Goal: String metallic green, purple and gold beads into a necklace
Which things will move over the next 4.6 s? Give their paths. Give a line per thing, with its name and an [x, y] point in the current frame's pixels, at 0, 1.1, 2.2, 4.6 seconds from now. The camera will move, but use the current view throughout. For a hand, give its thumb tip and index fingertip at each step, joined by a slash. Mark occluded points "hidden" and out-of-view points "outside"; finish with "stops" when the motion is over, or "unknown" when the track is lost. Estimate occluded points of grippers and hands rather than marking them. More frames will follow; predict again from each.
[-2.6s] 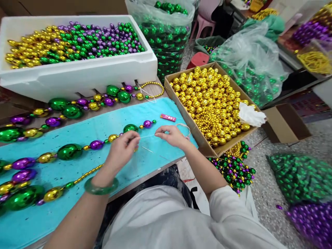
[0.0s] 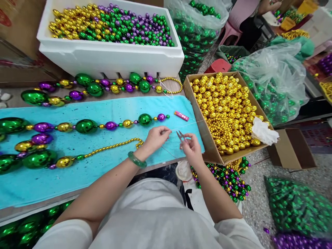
green, purple and gold bead strand: [62, 136] [62, 136] [53, 136] [64, 135]
thread snips with cord loop: [183, 139] [176, 141] [186, 137] [186, 137]
pink lighter: [182, 116] [182, 116] [181, 115] [177, 124]
left hand: [171, 131]/[171, 134] [170, 135]/[172, 138] [158, 133]/[159, 135] unknown
right hand: [182, 140]/[184, 137] [175, 137]/[171, 140] [181, 120]/[183, 117] [167, 111]/[168, 116]

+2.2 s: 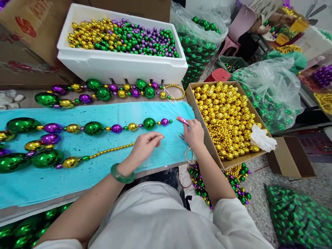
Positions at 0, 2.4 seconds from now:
green, purple and gold bead strand: [67, 137] [74, 137]
pink lighter: [183, 121] [179, 129]
right hand: [183, 125]/[184, 123] [170, 117]/[170, 121]

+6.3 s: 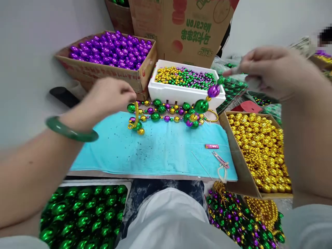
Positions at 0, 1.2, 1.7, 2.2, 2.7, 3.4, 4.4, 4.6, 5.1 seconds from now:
green, purple and gold bead strand: [163, 118] [164, 125] [168, 123] [171, 125] [174, 123] [179, 124] stops
thread snips with cord loop: [220, 160] [220, 160] [220, 160] [217, 160] [215, 161] [201, 148] [196, 141] stops
left hand: [134, 91]/[131, 93] [183, 122]/[182, 122] [189, 132]/[188, 133] [195, 138]/[191, 138] [193, 135]/[192, 135] [194, 131]/[192, 131] [197, 136]/[192, 136] stops

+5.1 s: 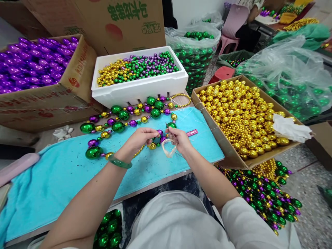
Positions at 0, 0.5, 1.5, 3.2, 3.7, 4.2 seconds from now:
green, purple and gold bead strand: [133, 128] [130, 131] [120, 135] hidden hidden [76, 144]
thread snips with cord loop: [170, 135] [203, 138] [201, 142] stops
left hand: [161, 135]/[159, 137] [155, 131]/[153, 133] [136, 129]/[138, 127] unknown
right hand: [167, 126]/[166, 132] [195, 136]/[194, 133] [137, 138]/[140, 139] unknown

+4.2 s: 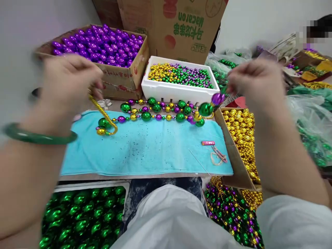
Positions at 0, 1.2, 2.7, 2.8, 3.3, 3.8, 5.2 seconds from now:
green, purple and gold bead strand: [153, 118] [154, 125] [161, 122] [161, 122] [159, 122] stops
left hand: [104, 74]/[104, 75] [166, 129]/[164, 130] [161, 126]/[157, 125] [161, 126]/[158, 125] [157, 127]/[155, 125] [159, 127]/[156, 125] [148, 128]/[147, 131]
right hand: [230, 77]/[228, 78] [162, 126]/[165, 124] [206, 129]/[207, 129] [204, 131]/[205, 131] [258, 124]/[259, 125] [317, 140]/[319, 136] [152, 129]/[154, 131]

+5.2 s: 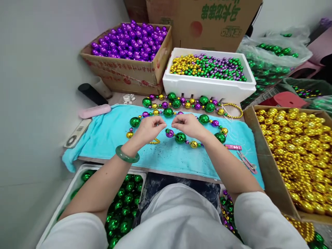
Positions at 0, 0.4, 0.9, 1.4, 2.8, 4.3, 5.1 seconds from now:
green, purple and gold bead strand: [176, 121] [175, 121] [174, 123] [174, 123] [173, 122] [170, 125] [173, 127]
left hand: [167, 126]/[165, 128] [167, 125]/[163, 127] [165, 125]/[166, 129] [164, 123]/[165, 125] [155, 124]/[154, 127] [174, 144]/[171, 148] [178, 151]/[179, 153]
right hand: [170, 126]/[172, 128] [166, 132]/[164, 135] [166, 125]/[162, 122] [165, 126]/[164, 123] [171, 136]/[174, 138] [175, 130]/[184, 133] [172, 128]/[181, 134]

